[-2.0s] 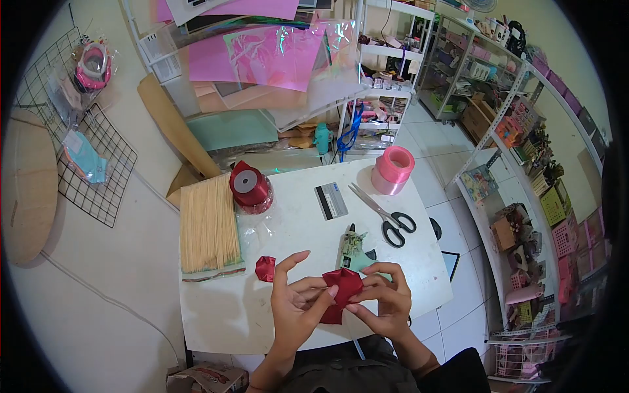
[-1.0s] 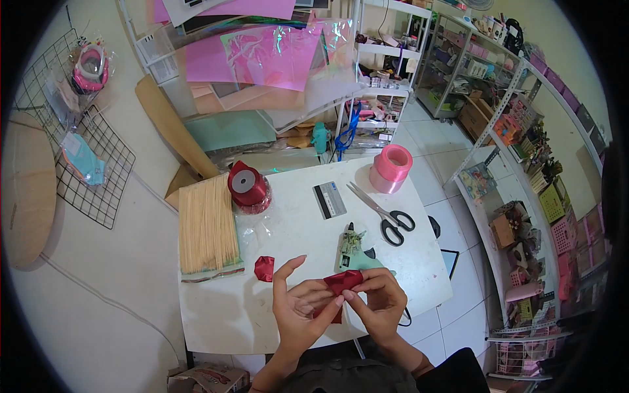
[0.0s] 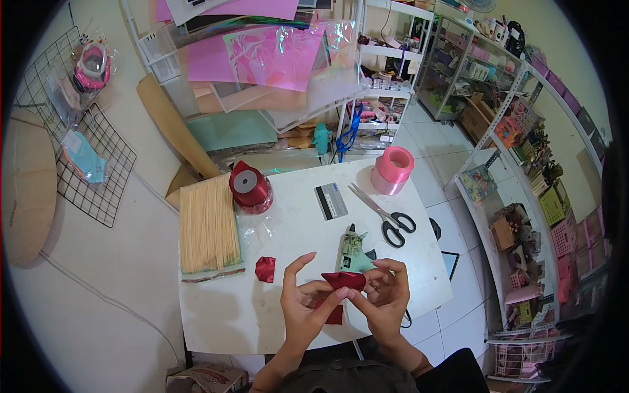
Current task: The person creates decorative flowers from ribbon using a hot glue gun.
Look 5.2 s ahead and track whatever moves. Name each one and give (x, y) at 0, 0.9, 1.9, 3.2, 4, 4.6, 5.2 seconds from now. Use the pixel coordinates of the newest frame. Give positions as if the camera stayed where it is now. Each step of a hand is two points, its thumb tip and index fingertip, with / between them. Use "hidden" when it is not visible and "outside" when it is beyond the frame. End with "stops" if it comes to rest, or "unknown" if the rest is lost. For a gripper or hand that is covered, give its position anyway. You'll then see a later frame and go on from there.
folded red ribbon petal: (345, 281) (321, 271) (325, 274) (303, 286) (265, 269) stops
red satin ribbon piece: hidden (320, 313) (320, 313) (320, 313) (319, 308) (300, 268) (330, 274)
mint green hot glue gun: (355, 255) (355, 255) (355, 255) (355, 255) (350, 259) (381, 255) (393, 281)
left hand: (343, 289)/(311, 256) (317, 283)/(278, 262) (328, 284)/(298, 262) (286, 305)/(280, 298) (314, 307)/(304, 299) (295, 265)/(292, 258) (325, 275)/(325, 259)
right hand: (349, 292)/(375, 261) (461, 263)/(468, 260) (336, 293)/(341, 284) (311, 290)/(317, 286) (375, 286)/(373, 253) (381, 277)/(381, 256) (387, 300)/(369, 292)

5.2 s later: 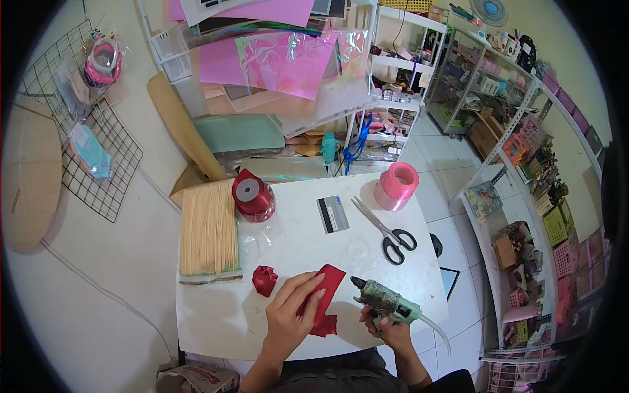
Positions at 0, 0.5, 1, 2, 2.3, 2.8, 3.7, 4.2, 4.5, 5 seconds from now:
red satin ribbon piece: (325, 290) (327, 293) (327, 295) (327, 297) (320, 287) (308, 269) (309, 271) (303, 267) (301, 267) (336, 288)
mint green hot glue gun: (387, 301) (380, 302) (378, 303) (378, 303) (391, 300) (369, 320) (365, 318) (358, 288) (352, 267) (364, 275)
left hand: (320, 290)/(320, 275) (320, 293)/(321, 279) (319, 294)/(321, 281) (318, 297)/(322, 285) (316, 291)/(315, 270) (312, 290)/(294, 264) (314, 293)/(295, 266) (307, 284)/(290, 253) (300, 282)/(287, 253) (328, 300)/(325, 270)
right hand: (381, 318)/(364, 309) (360, 319)/(358, 314) (361, 320)/(360, 313) (361, 318)/(361, 317) (373, 315)/(372, 307) (353, 335)/(355, 323) (347, 332)/(350, 324) (358, 305)/(367, 282) (364, 286)/(366, 259) (360, 312)/(351, 306)

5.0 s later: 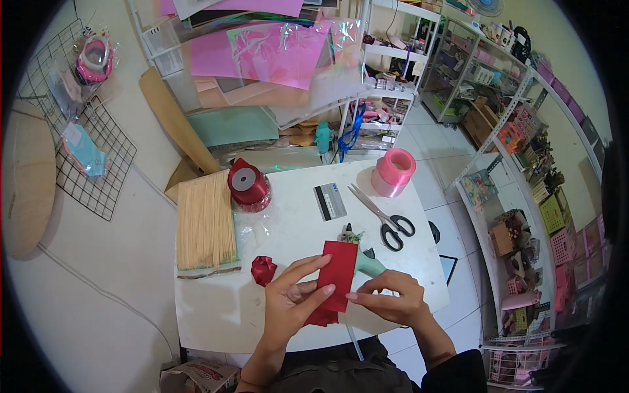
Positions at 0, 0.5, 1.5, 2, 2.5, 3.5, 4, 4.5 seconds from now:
left hand: (330, 287)/(325, 256) (332, 293)/(338, 266) (340, 305)/(335, 265) (340, 303)/(330, 264) (338, 302)/(329, 265) (336, 305)/(330, 269) stops
right hand: (363, 299)/(353, 292) (357, 304)/(357, 297) (345, 297)/(350, 293) (343, 294)/(350, 290) (342, 295)/(348, 290) (348, 293)/(355, 288) unknown

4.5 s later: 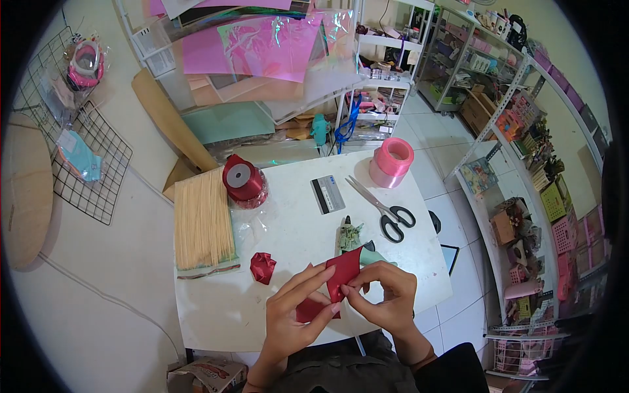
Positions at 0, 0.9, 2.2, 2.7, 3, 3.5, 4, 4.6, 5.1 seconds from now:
red satin ribbon piece: (342, 273) (334, 262) (337, 280) (327, 291) (326, 295) (325, 299) stops
left hand: (337, 305)/(329, 268) (338, 293)/(321, 260) (324, 277)/(312, 252) (312, 278)/(279, 247) (311, 281)/(274, 252) (308, 287)/(264, 259) (302, 288)/(254, 263) stops
right hand: (347, 288)/(353, 283) (339, 276)/(359, 244) (350, 273)/(352, 255) (345, 287)/(337, 277) (342, 293)/(334, 280) (342, 299)/(335, 285) (344, 304)/(333, 287) (342, 304)/(331, 290) (341, 306)/(330, 291)

